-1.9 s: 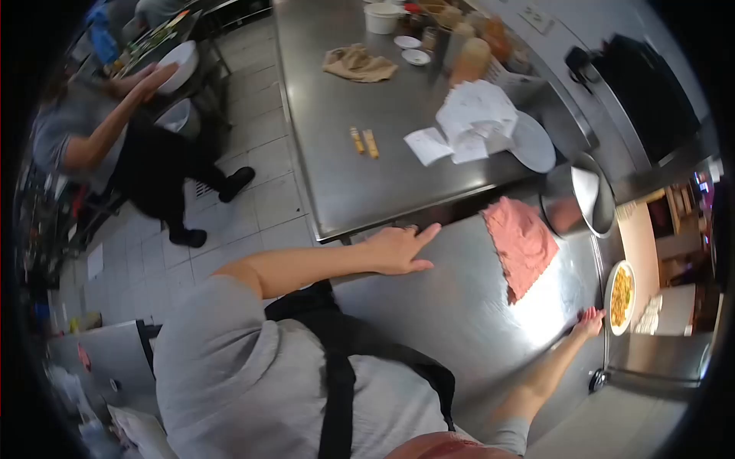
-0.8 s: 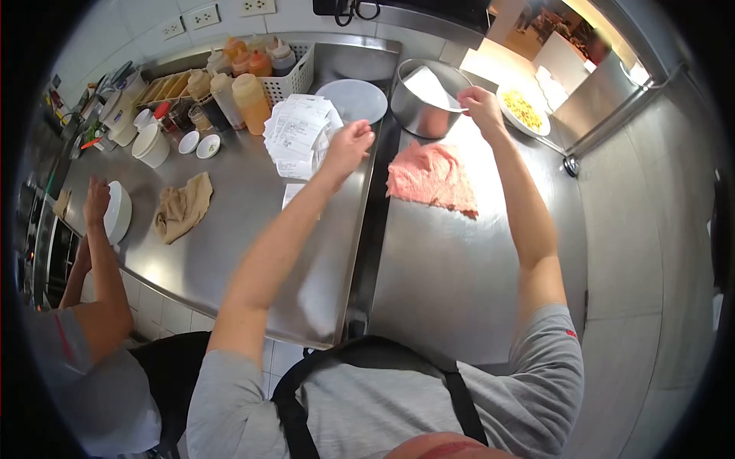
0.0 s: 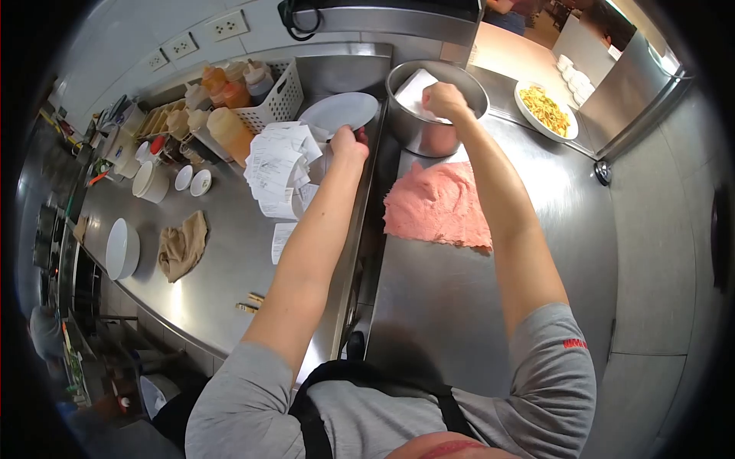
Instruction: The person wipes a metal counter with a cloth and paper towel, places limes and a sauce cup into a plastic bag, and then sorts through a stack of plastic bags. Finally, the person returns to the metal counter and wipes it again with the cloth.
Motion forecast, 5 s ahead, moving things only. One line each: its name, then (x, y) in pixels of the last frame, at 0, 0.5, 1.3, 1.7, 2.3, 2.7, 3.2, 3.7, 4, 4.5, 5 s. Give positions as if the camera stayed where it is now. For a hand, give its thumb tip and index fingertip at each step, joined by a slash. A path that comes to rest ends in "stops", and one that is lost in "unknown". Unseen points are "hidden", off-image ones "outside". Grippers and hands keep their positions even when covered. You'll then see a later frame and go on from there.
white plate: (339, 115) (350, 115) (206, 310) (145, 352) (113, 306) (110, 274) (113, 249) (111, 232) stops
white paper towel: (418, 92) (445, 92) (202, 308) (144, 350) (117, 301) (116, 274) hidden hidden hidden hidden hidden
white bowl with egg: (122, 249) (122, 249) (122, 249) (122, 249) (112, 241) (105, 246) (101, 232) (103, 226) stops
left hand: (348, 125)/(347, 121) (343, 132)/(341, 130) (190, 321)/(199, 309) (142, 360)/(147, 350) (112, 316)/(118, 312) (105, 275)/(111, 272) (102, 238)/(106, 234) (80, 219)/(76, 213) (97, 240)/(101, 237) (181, 322)/(185, 317) (299, 304)/(312, 302)
right hand: (427, 102)/(424, 101) (454, 65)/(455, 66) (223, 320)/(198, 295) (128, 288)/(135, 268) (120, 242)/(123, 245) (109, 242)/(114, 245) (102, 243)/(117, 234) (132, 302)/(136, 308) (157, 357)/(168, 364) (272, 456)/(270, 455) (376, 457)/(380, 452)

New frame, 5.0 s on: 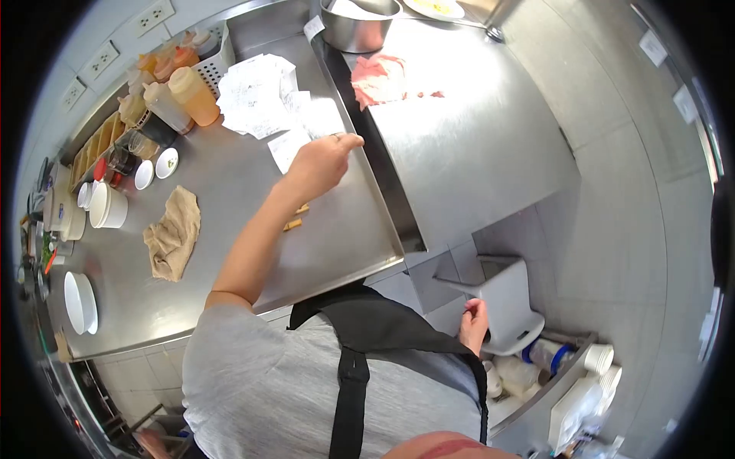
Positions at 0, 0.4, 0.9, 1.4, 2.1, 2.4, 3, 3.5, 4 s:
white order slip: (314, 28) (314, 28) (298, 24) (384, 111) (254, 86) (255, 96) hidden hidden hidden
tan cloth: (173, 233) (173, 233) (173, 233) (173, 233) (173, 233) (173, 233) (172, 223) (475, 147) (503, 83)
left hand: (346, 155)/(356, 146) (352, 79)/(352, 67) (315, 32)/(304, 26) (373, 70)/(374, 89) (257, 95)/(247, 81) (255, 101)/(247, 84) (169, 221)/(157, 215) (400, 138)/(382, 111) (392, 134)/(368, 113)
right hand: (469, 312)/(468, 304) (492, 197)/(495, 189) (490, 175)/(485, 172) (428, 120)/(425, 118) (402, 106)/(403, 105) (401, 107)/(401, 107) (403, 111)/(401, 109) (465, 145)/(460, 125) (493, 83)/(490, 74)

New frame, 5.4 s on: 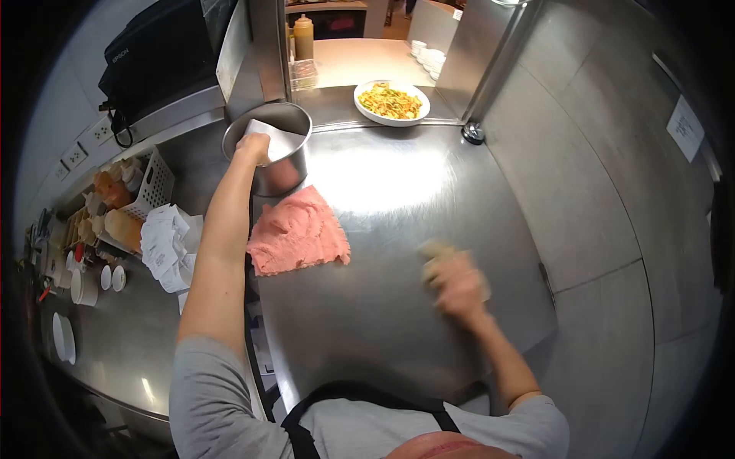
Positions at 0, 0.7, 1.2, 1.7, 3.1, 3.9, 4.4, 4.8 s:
tan cloth: (451, 275) (518, 324) (425, 314) (416, 317) (417, 313) (419, 313) (420, 315) (422, 330)
white paper towel: (273, 139) (286, 126) (430, 233) (440, 174) (411, 157) (457, 166) (487, 175) (377, 261)
left hand: (263, 161)/(261, 150) (269, 132)/(265, 131) (432, 258)/(431, 253) (418, 350)/(423, 335) (410, 352)/(424, 319) (409, 352)/(424, 317) (406, 352)/(426, 321) (409, 352)/(420, 342)
right hand: (444, 284)/(439, 268) (500, 326)/(515, 307) (442, 233)/(430, 216) (422, 177)/(418, 166) (403, 165)/(402, 165) (445, 169)/(438, 162) (478, 177)/(479, 171) (390, 275)/(371, 260)

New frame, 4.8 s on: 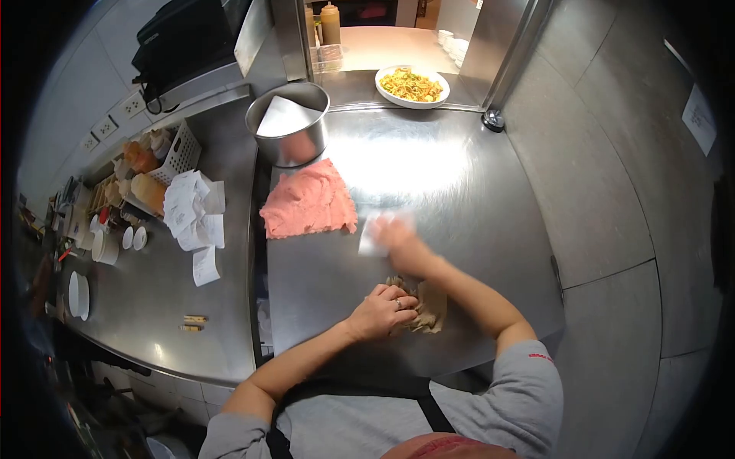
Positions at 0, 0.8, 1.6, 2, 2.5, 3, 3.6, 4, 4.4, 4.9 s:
tan cloth: (418, 304) (231, 377) (185, 352) (184, 351) (183, 350) (164, 327) (160, 314) (166, 336) (175, 343) (169, 347)
white paper towel: (382, 233) (493, 299) (527, 303) (365, 326) (330, 348) (416, 276) (219, 320) (236, 391) outside outside
left hand: (403, 326)/(415, 316) (217, 392)/(220, 383) (190, 367)/(183, 355) (189, 365)/(183, 353) (193, 365)/(183, 352) (165, 344)/(157, 325) (159, 332)/(157, 313) (169, 338)/(172, 322) (191, 343)/(200, 332) (198, 313)/(201, 304)
right hand: (394, 247)/(376, 231) (483, 307)/(485, 296) (517, 301)/(518, 290) (365, 341)/(353, 324) (321, 365)/(318, 351) (408, 278)/(421, 277) (217, 327)/(216, 318) (204, 382)/(217, 387) outside outside

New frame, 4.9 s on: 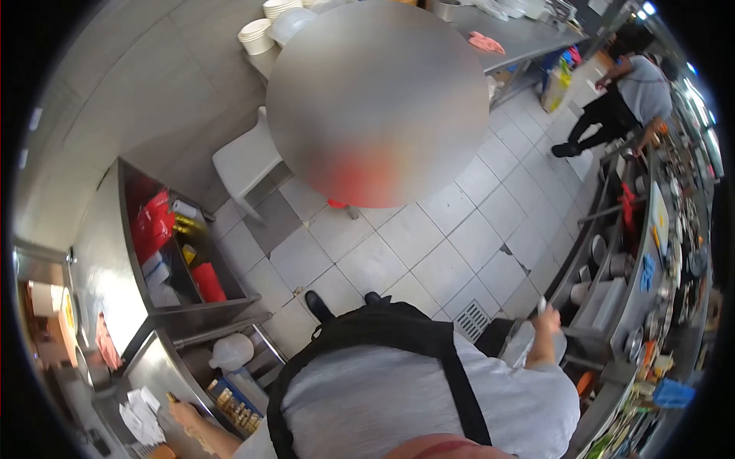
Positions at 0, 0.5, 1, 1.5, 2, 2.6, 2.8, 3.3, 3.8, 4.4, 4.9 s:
small clear plastic bag: hidden hidden hidden hidden hidden outside outside outside (466, 23) (444, 33) (408, 49)
left hand: (176, 403)/(172, 401) (185, 360)/(163, 363) (223, 215)/(193, 219) (420, 77)/(405, 55) (448, 67)/(435, 54) (438, 54)/(430, 51) (450, 58)/(441, 58) (463, 9)/(448, 5) (467, 19)/(450, 26) (427, 37)/(424, 35) (397, 57)/(384, 55)
right hand: (537, 317)/(546, 308) (435, 266)/(439, 259) (472, 223)/(475, 224) (534, 174)/(533, 177) (512, 45)/(515, 49) outside outside (470, 1)/(470, 0) (467, 12)/(463, 8) (463, 30)/(454, 26) (430, 34)/(431, 34)

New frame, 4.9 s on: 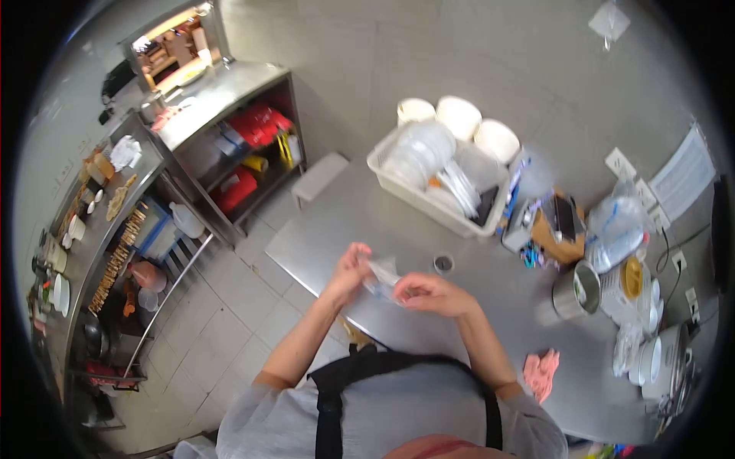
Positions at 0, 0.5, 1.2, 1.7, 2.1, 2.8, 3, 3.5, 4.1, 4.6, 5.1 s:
small clear plastic bag: (380, 278) (385, 299) (432, 306) (454, 301) (443, 303) (445, 300) (445, 300) (445, 300) hidden hidden hidden
small cup of dark sauce: (443, 264) (443, 264) (441, 298) (455, 302) (443, 302) (448, 300) (448, 300) (448, 300) hidden hidden hidden
left hand: (377, 270)/(373, 254) (369, 297)/(378, 288) (433, 317)/(435, 293) (455, 319)/(456, 286) (441, 316)/(448, 286) (349, 297)/(327, 275) (351, 296)/(329, 273) (283, 291)/(278, 270) (168, 199)/(170, 201) (126, 207)/(118, 205) (116, 210)/(108, 223)
right hand: (410, 297)/(404, 297) (417, 302)/(413, 304) (447, 288)/(448, 284) (461, 300)/(463, 289) (449, 307)/(450, 288) (477, 302)/(485, 278) (487, 290)/(496, 267) (293, 245)/(316, 206) (243, 128)/(254, 112) (200, 99)/(204, 99) (241, 82)/(245, 84)

